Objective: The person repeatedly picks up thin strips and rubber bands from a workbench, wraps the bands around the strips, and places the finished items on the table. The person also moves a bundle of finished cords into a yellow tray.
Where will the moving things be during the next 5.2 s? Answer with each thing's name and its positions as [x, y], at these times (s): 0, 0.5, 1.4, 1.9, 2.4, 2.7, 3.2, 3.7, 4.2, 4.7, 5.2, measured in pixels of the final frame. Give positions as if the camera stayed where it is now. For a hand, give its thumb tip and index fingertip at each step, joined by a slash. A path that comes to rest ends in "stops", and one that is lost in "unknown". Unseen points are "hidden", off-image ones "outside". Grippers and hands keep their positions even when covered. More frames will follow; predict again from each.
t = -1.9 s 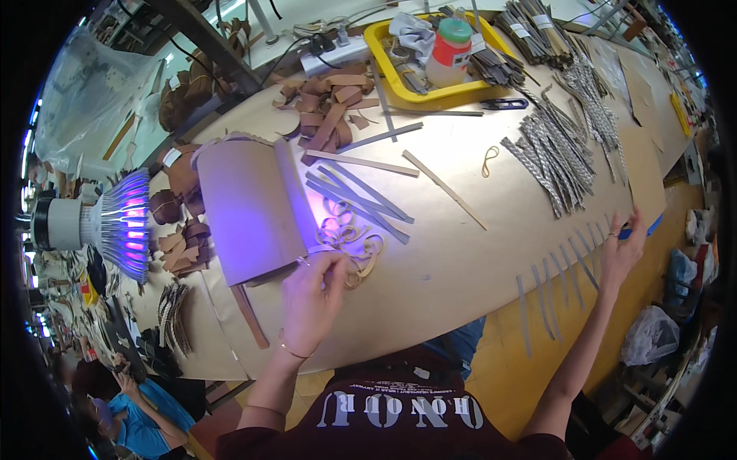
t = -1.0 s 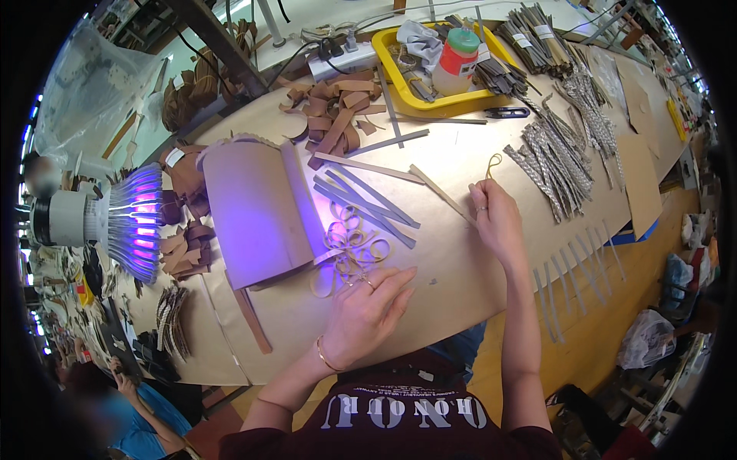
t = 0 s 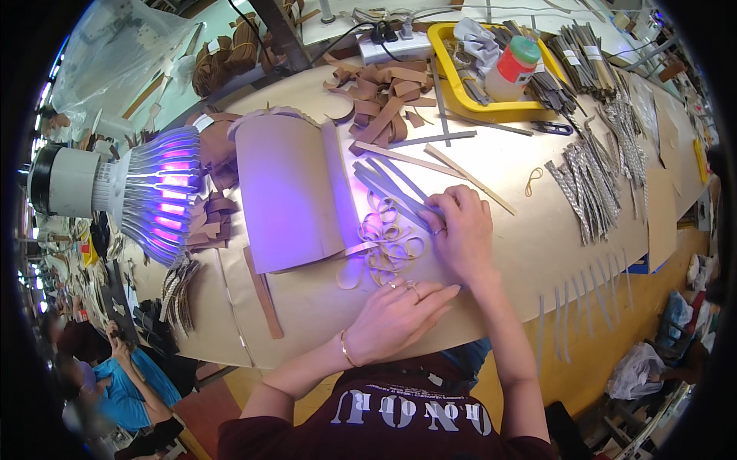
tan thin strip: [470, 179] [470, 179] [470, 179] [470, 179] [470, 179] [470, 179] [469, 171] [444, 193] stops
pale beige thin strip: [409, 160] [409, 160] [409, 160] [409, 160] [409, 160] [409, 160] [434, 168] [393, 167] stops
grey strip with beige backing: [405, 184] [412, 186] [445, 251] [473, 267] [430, 183] [434, 183] [431, 177] hidden hidden hidden hidden
grey thin strip: [432, 139] [432, 139] [432, 139] [432, 139] [432, 139] [432, 139] [432, 139] [432, 142] [461, 183] [468, 193] [454, 212]
left hand: [439, 310]/[452, 291] [439, 307]/[451, 286] [415, 282]/[423, 266] [422, 291]/[433, 283] [398, 324]/[405, 304] [410, 322]/[413, 299] [409, 316]/[409, 294] [406, 323]/[409, 302] [422, 322]/[428, 316] [407, 165]/[413, 153] [399, 213]/[395, 183]
right hand: [424, 213]/[432, 202] [449, 200]/[454, 192] [472, 241]/[476, 239] [502, 242]/[513, 244] [463, 223]/[468, 213] [445, 224]/[453, 216] [480, 191]/[486, 179] [456, 157]/[459, 142] [490, 221]/[487, 225] [508, 236]/[497, 227] [500, 233]/[499, 216]

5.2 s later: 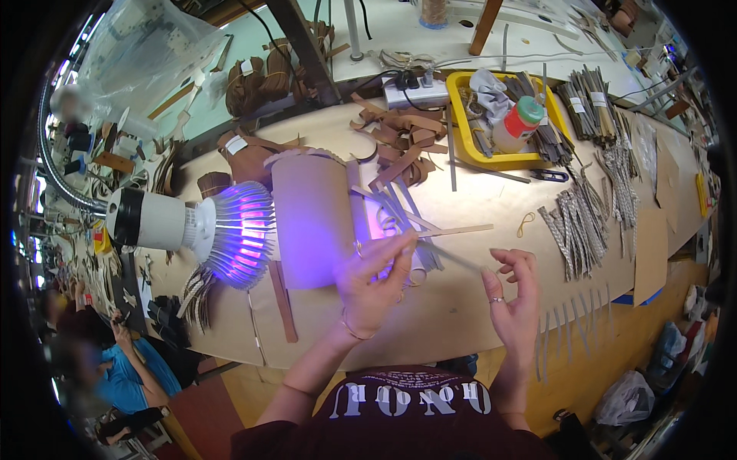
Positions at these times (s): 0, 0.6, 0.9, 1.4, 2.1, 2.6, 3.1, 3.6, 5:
grey thin strip: [450, 256] [435, 290] [438, 293] [447, 296] [446, 305] [443, 322] [446, 348] [613, 320] [619, 307]
left hand: [408, 251]/[407, 229] [424, 287]/[432, 270] [428, 290]/[436, 273] [432, 302]/[450, 283] [428, 299]/[441, 285] [405, 275]/[426, 285] [356, 246]/[361, 247] [363, 258]/[377, 259] [385, 281]/[382, 274]
right hand: [487, 271]/[488, 257] [436, 302]/[437, 290] [439, 304]/[439, 293] [444, 308]/[449, 296] [446, 310]/[450, 304] [441, 323]/[442, 294] [495, 406]/[507, 398] [614, 282]/[613, 282] [566, 207]/[570, 204]

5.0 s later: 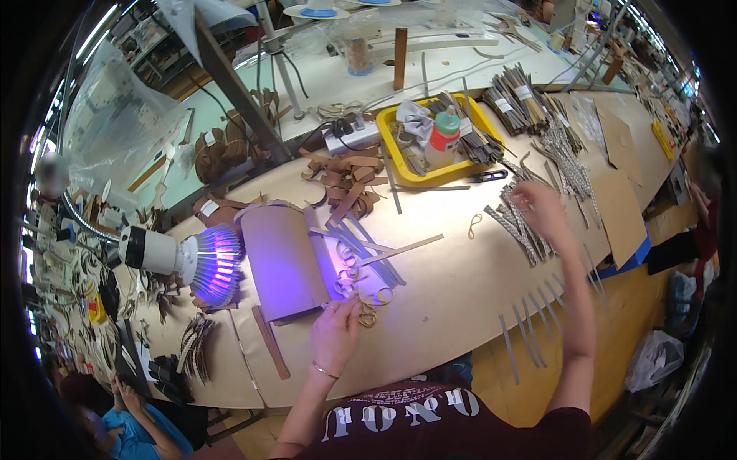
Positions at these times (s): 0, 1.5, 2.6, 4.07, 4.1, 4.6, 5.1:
dark grey thin strip: [438, 189] [399, 285] [417, 310] [374, 307] [376, 308] [405, 307] [406, 314]
left hand: [357, 307]/[353, 302] [360, 276]/[349, 254] [386, 309]/[391, 297] [375, 313]/[381, 300] [376, 313]/[382, 299] [386, 313]/[390, 297] [385, 314]/[391, 300]
right hand: [510, 199]/[515, 195] [421, 307]/[429, 306] [404, 317]/[399, 313] stops

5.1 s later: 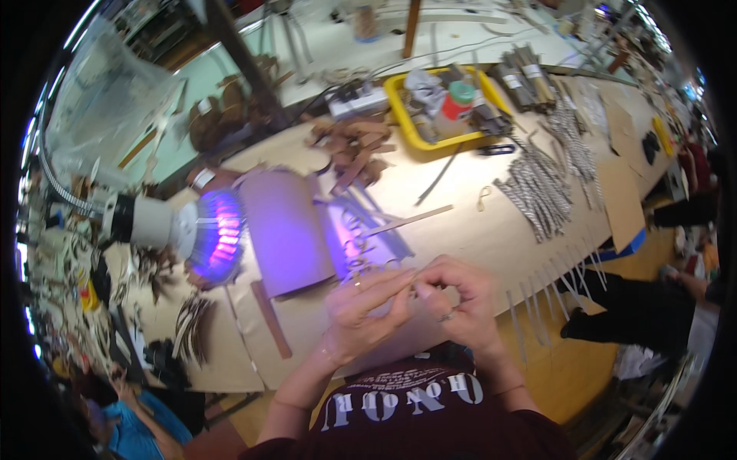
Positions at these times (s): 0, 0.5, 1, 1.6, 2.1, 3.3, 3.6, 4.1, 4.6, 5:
dark grey thin strip: [413, 287] [389, 278] [413, 286] [405, 295] [602, 277] [597, 254] hidden hidden hidden hidden
dark grey thin strip: [439, 175] [439, 175] [439, 175] [439, 175] [439, 175] [439, 175] [439, 175] [427, 188] [412, 253] [420, 262]
left hand: [400, 287]/[408, 271] [379, 276]/[387, 268] [317, 233]/[330, 229] [373, 252]/[387, 253] [326, 249]/[338, 250] [364, 282]/[371, 285] [362, 281]/[361, 277] [353, 285]/[350, 273] [408, 265]/[406, 248] [406, 276]/[414, 263]
right hand: [416, 288]/[413, 284] [397, 289]/[403, 285] [452, 336]/[452, 318] [428, 326]/[423, 311] [620, 262]/[610, 248] [590, 231]/[603, 249] [597, 224]/[617, 227] [427, 194]/[426, 187] [414, 265]/[411, 261] [429, 274]/[429, 268]

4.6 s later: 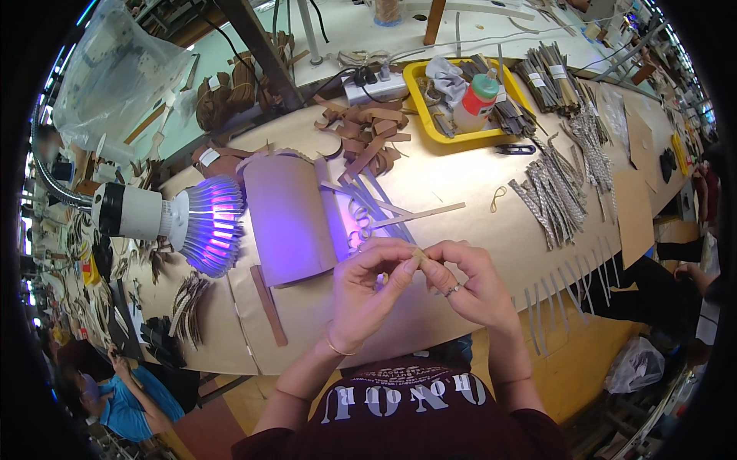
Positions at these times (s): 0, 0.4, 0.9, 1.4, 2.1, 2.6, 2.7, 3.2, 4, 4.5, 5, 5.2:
dark grey thin strip: [419, 255] [427, 266] [430, 265] [429, 261] [414, 257] [293, 229] [408, 228] [446, 312] [498, 327] [501, 322] stops
banded bundle of grey strips: [512, 117] [512, 117] [512, 117] [512, 117] [512, 117] [512, 117] [512, 117] [512, 117] [512, 117] [512, 117] [512, 117] [504, 103]
left hand: [414, 266]/[414, 248] [411, 276]/[420, 265] [412, 276]/[420, 263] [412, 274]/[422, 257] [392, 260]/[393, 251] [231, 430]/[230, 403] [345, 337]/[337, 322] [429, 337]/[428, 308] [411, 301]/[416, 292] [439, 309]/[446, 298] [445, 277]/[452, 266] [473, 207]/[472, 187]
right hand: [420, 267]/[418, 262] [435, 278]/[435, 271] [437, 277]/[435, 271] [436, 274]/[435, 266] [432, 273]/[433, 265] [416, 287]/[421, 284] [383, 307]/[387, 299] [447, 319]/[453, 305] [491, 300]/[495, 322] [523, 296]/[534, 315] [522, 111]/[534, 108] [514, 117]/[518, 122]

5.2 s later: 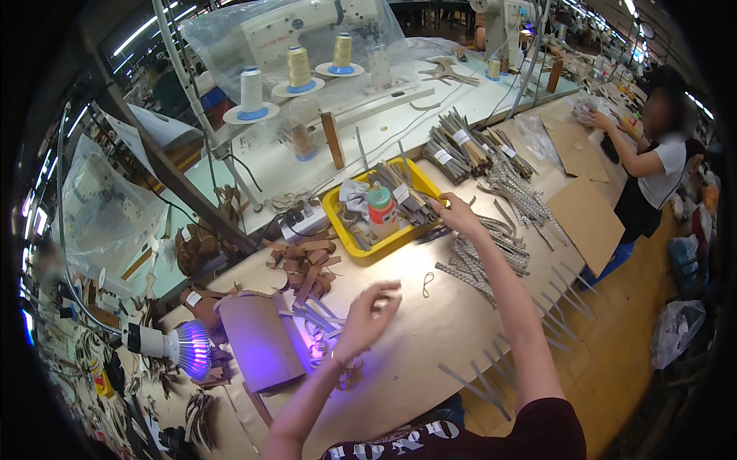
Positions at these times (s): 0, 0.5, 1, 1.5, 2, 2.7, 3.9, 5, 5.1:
banded bundle of grey strips: [410, 198] [407, 190] [410, 192] [412, 192] [405, 187] [404, 182] [406, 184] [420, 203] [420, 203]
handful of grey and tan strips: hidden hidden hidden hidden [425, 203] [449, 211] [500, 237] [339, 322] [339, 322]
left hand: [399, 301]/[397, 284] [412, 211]/[396, 202] [413, 225]/[404, 206] [417, 227]/[406, 207] [439, 234]/[425, 213] [437, 221]/[423, 184] [445, 223]/[432, 183] [371, 378]/[359, 358] [370, 382]/[358, 363]
right hand: [431, 202]/[440, 202] [426, 221]/[430, 209] [426, 227]/[429, 200] [440, 206]/[438, 190] [430, 211]/[434, 205] [464, 218]/[461, 218] [517, 271]/[498, 264] [458, 232]/[469, 210] [461, 222]/[472, 201]

